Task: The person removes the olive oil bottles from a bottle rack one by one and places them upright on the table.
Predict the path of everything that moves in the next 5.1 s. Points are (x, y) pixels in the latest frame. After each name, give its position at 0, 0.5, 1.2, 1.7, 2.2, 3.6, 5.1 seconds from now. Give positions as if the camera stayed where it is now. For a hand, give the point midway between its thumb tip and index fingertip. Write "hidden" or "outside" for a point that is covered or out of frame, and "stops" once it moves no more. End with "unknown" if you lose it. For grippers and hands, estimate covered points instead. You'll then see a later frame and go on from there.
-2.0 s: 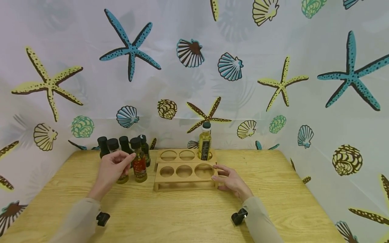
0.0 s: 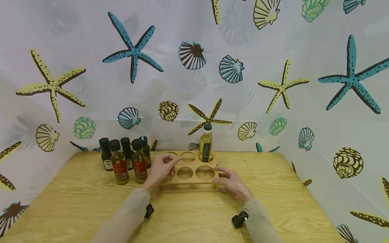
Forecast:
yellow olive oil bottle with black label: (205, 144) (205, 144) (205, 144) (205, 144) (205, 144) (204, 145) (191, 143)
left hand: (171, 156) (174, 155) (183, 147) (186, 143) (192, 137) (195, 136) (180, 133)

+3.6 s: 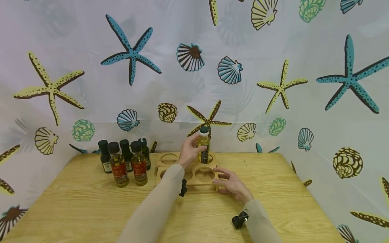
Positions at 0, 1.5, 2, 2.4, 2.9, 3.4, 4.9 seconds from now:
yellow olive oil bottle with black label: (204, 146) (190, 144) (182, 150) (179, 152) (172, 155) (164, 158) (137, 169)
left hand: (194, 137) (179, 134) (174, 138) (171, 140) (165, 142) (157, 144) (130, 156)

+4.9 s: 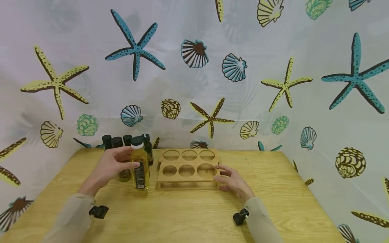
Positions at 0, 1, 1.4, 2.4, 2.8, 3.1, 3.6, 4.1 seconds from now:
yellow olive oil bottle with black label: (140, 164) (114, 168) (107, 168) (99, 161) stops
left hand: (134, 152) (111, 155) (104, 155) (94, 149) (94, 148) (93, 148) (90, 145) (87, 146)

